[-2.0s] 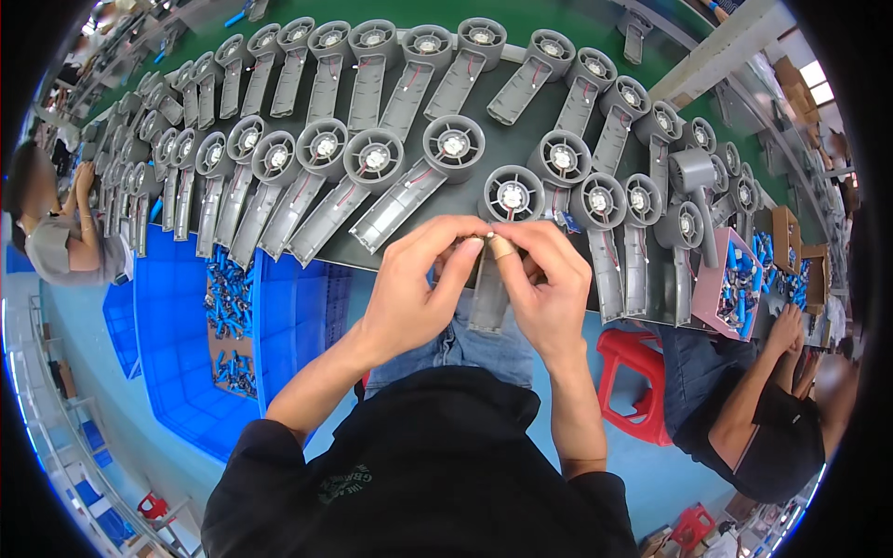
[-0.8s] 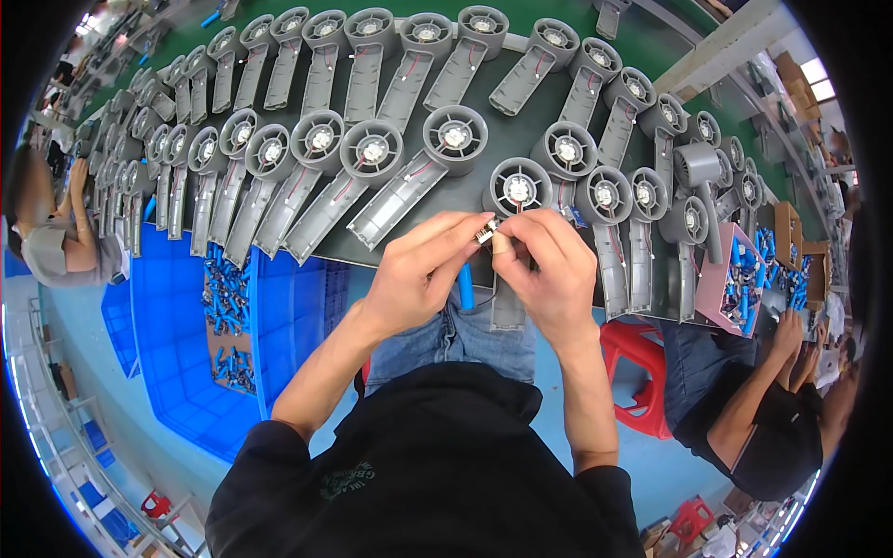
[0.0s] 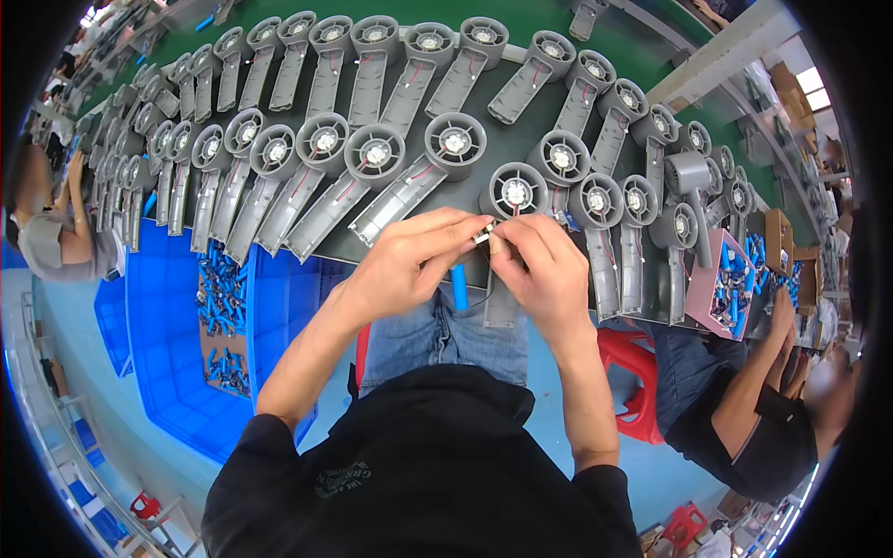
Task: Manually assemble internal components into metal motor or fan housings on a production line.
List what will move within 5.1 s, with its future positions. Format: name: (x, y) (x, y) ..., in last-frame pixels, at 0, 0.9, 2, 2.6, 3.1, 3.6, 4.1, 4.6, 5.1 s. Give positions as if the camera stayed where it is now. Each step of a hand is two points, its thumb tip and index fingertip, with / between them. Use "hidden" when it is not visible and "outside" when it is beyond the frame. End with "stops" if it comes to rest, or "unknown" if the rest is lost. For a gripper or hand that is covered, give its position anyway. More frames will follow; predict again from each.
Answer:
gray fan housing: (508, 237) outside hidden hidden hidden hidden hidden hidden hidden
gray fan housing: (586, 18) (586, 18) (501, 64) (496, 233) (496, 233) (496, 233) (488, 241) stops
blue battery with circuit board: (460, 276) outside hidden hidden hidden hidden hidden hidden hidden
blue battery with circuit board: (569, 220) (569, 220) (588, 255) (528, 302) (458, 299) (456, 233) (447, 274) stops
left hand: (462, 244)/(485, 218) outside outside (503, 273)/(512, 204) (472, 271)/(499, 250) (483, 239)/(484, 231) (440, 241)/(458, 212) (450, 259)/(469, 218) (448, 257)/(472, 220)
right hand: (496, 240)/(504, 229) outside/(468, 14) (569, 242)/(581, 231) (579, 271)/(571, 247) (541, 269)/(542, 252) (496, 243)/(499, 226) (481, 242)/(491, 230) stops

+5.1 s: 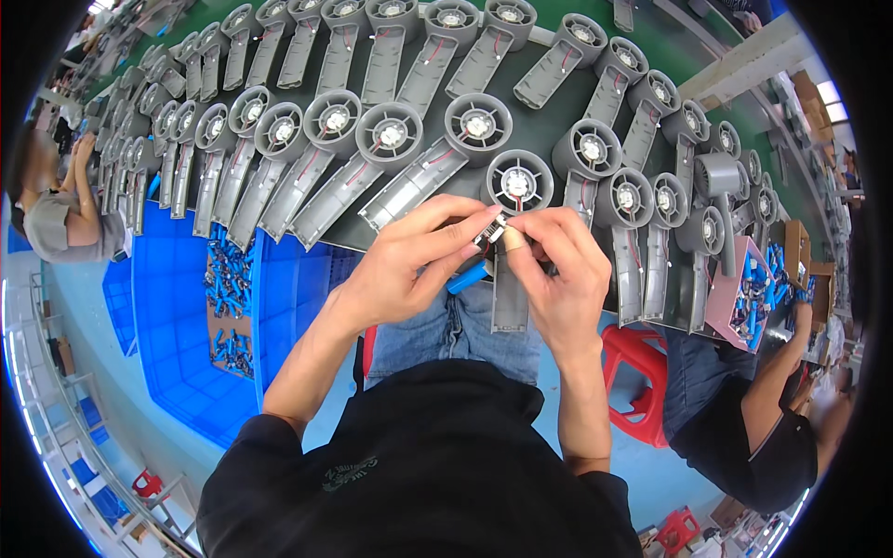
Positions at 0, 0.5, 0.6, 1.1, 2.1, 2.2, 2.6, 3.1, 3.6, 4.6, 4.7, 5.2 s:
gray fan housing: (515, 234) (509, 232) (509, 231) (507, 230) (540, 259) (569, 160) outside stops
gray fan housing: (624, 14) (624, 14) (624, 14) (624, 14) (624, 14) (624, 14) (624, 14) outside (733, 61) (533, 224) stops
blue battery with circuit board: (467, 275) (466, 272) (467, 274) (466, 277) (530, 234) (556, 151) (459, 21) outside stops
blue battery with circuit board: hidden hidden hidden hidden hidden hidden hidden hidden (757, 308) (799, 266) (770, 239) hidden
left hand: (468, 249)/(496, 212) (464, 244)/(489, 206) (462, 244)/(489, 208) (456, 247)/(495, 213) (512, 224)/(549, 223) (520, 116)/(557, 123) outside outside (516, 8)/outside (606, 267)/(619, 224) (638, 289)/(652, 222) (492, 251)/(527, 216)
right hand: (511, 234)/(517, 222) (504, 233)/(515, 222) (507, 232)/(516, 222) (510, 231)/(512, 223) (556, 330)/(551, 351) (580, 268)/(572, 302) outside (556, 22)/(579, 45) (766, 309)/(765, 313) (799, 282)/(799, 254) (768, 258)/(765, 226) (590, 273)/(592, 252)

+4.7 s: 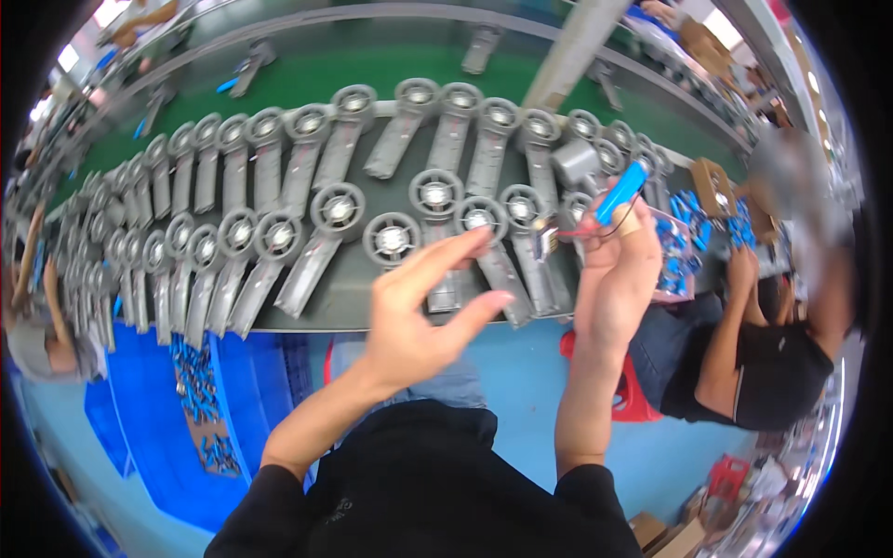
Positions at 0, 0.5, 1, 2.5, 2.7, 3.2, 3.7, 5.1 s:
gray fan housing: (393, 265) (393, 265) (393, 265) (385, 295) (384, 294) (388, 295) (385, 296) (421, 56)
blue battery with circuit board: (619, 194) hidden hidden (376, 333) (376, 333) (377, 332) (377, 328) (386, 92)
left hand: (493, 293)/(482, 235) (369, 304)/(385, 269) (394, 278)/(400, 271) (371, 319)/(377, 281) (371, 319)/(376, 281) (370, 316)/(374, 279) (359, 307)/(371, 276) (375, 17)/(390, 14)
right hand: (622, 211)/(612, 185) (468, 295)/(460, 277) (405, 289)/(407, 268) (394, 289)/(391, 282) (392, 290)/(391, 281) (394, 289)/(394, 279) (389, 290)/(390, 281) (428, 106)/(458, 139)

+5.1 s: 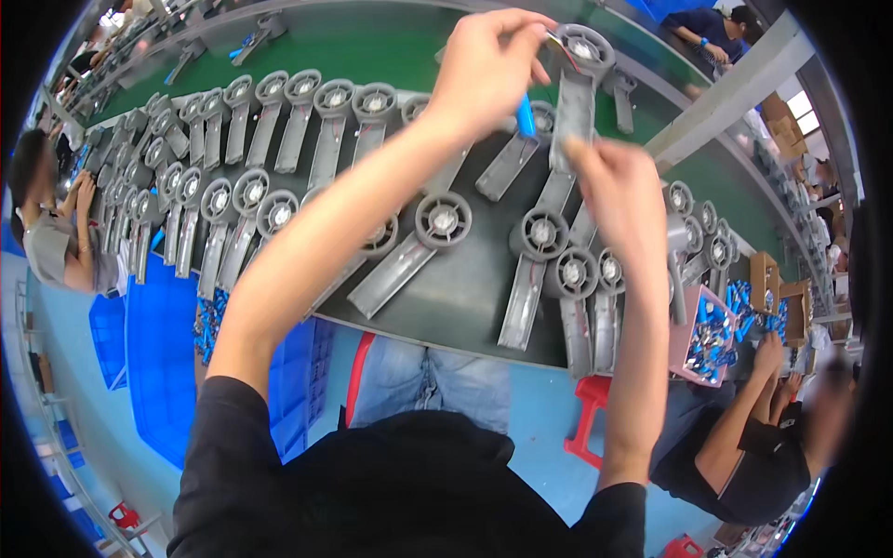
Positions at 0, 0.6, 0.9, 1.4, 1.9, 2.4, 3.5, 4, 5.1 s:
gray fan housing: (576, 95) (542, 60) stops
gray fan housing: hidden (441, 49) (435, 52) (482, 314) (481, 304) stops
blue battery with circuit board: (525, 114) (497, 54) stops
blue battery with circuit board: hidden hidden hidden (724, 369) (663, 388) (452, 338) (448, 332) (440, 339) (437, 340)
left hand: (542, 35)/(553, 36) (479, 31)/(474, 15) (466, 34)/outside (492, 290)/(492, 235) (554, 343)/(591, 306) (430, 323)/(429, 280) (449, 316)/(464, 290) stops
right hand: (567, 148)/(583, 190) (568, 97)/(587, 121) (739, 320)/(737, 327) (746, 358)/(747, 353) (703, 358)/(695, 320) (514, 316)/(507, 300) (475, 309)/(478, 301) (476, 304)/(482, 300) (487, 349)/(501, 345)

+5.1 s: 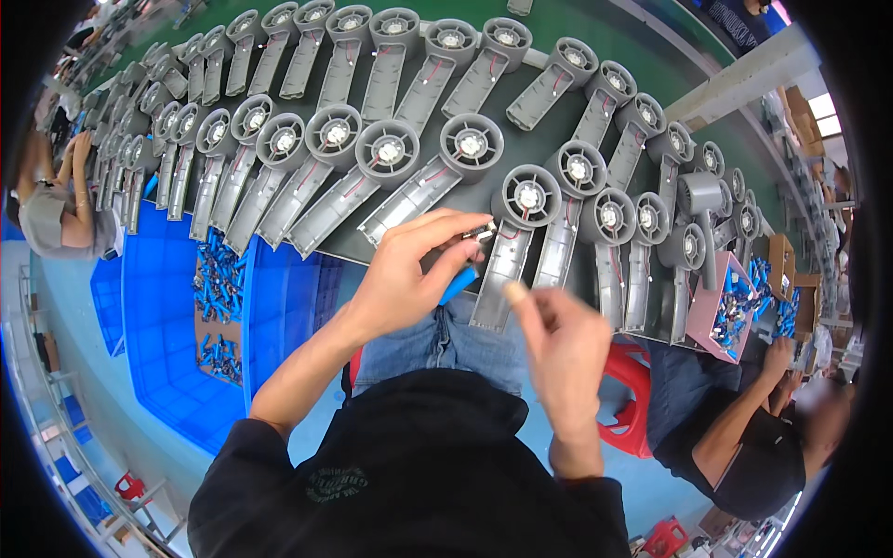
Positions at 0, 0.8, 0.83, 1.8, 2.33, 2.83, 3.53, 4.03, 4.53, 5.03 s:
gray fan housing: (512, 244) (599, 22) (593, 21) outside stops
gray fan housing: (519, 6) (519, 6) (519, 9) (490, 245) (523, 239) (559, 213) (559, 213) (521, 245) stops
blue battery with circuit board: (459, 282) outside stops
blue battery with circuit board: hidden hidden hidden (749, 307) (761, 290) (598, 228) (403, 268) (435, 259) (466, 249) (485, 242)
left hand: (471, 248)/(487, 221) outside outside (508, 231)/(518, 159) (541, 210)/(557, 166) (561, 252)/(594, 209) (507, 271)/(501, 263) (479, 242)/(495, 225) (480, 250)/(485, 220) (481, 255)/(492, 221)
right hand: (513, 295)/(529, 291) (593, 42)/(600, 66) (594, 44)/(601, 69) (752, 308)/(761, 299) (806, 306)/(798, 264) (571, 259)/(626, 193) (549, 257)/(545, 238) (508, 245)/(508, 228) (507, 241)/(515, 237) (510, 242)/(518, 235)

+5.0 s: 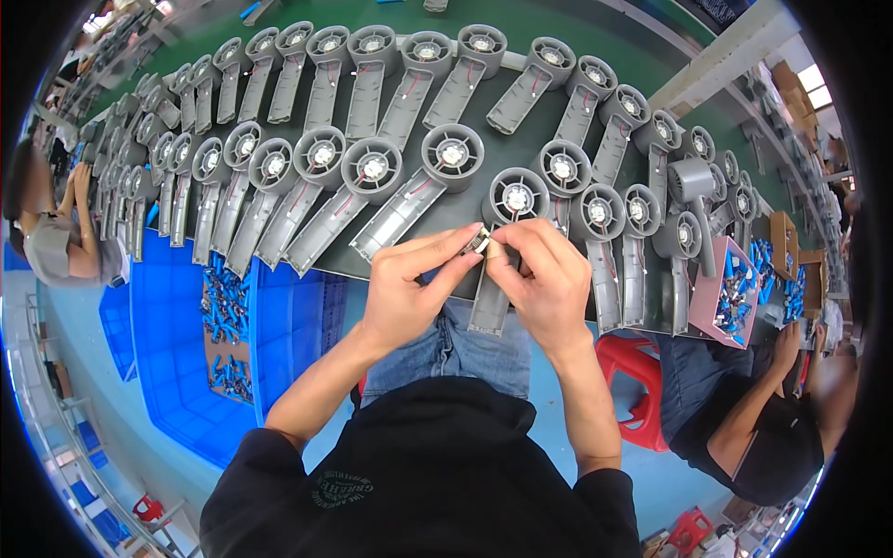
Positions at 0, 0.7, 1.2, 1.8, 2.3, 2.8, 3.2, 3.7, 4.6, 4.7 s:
gray fan housing: (502, 248) (495, 244) (492, 253) (508, 262) outside outside stops
gray fan housing: hidden hidden hidden hidden hidden hidden (732, 118) (733, 202) (556, 267) (558, 276)
blue battery with circuit board: (472, 247) (474, 250) (471, 263) (507, 247) outside outside stops
blue battery with circuit board: hidden hidden hidden hidden hidden hidden hidden hidden (759, 255) (739, 265)
left hand: (470, 259)/(477, 225) (463, 264)/(480, 232) (462, 265)/(480, 239) (493, 245)/(516, 224) outside outside (398, 97)/(414, 73) (617, 212)/(616, 101) (495, 232)/(509, 178) (499, 232)/(514, 185)
right hand: (498, 245)/(504, 237) (501, 249)/(507, 242) (500, 250)/(505, 244) (521, 334)/(514, 352) (538, 10)/(546, 28) (687, 93)/(699, 116) (727, 138)/(726, 147) (719, 291)/(704, 295) (800, 298)/(789, 288) (788, 289)/(775, 275)

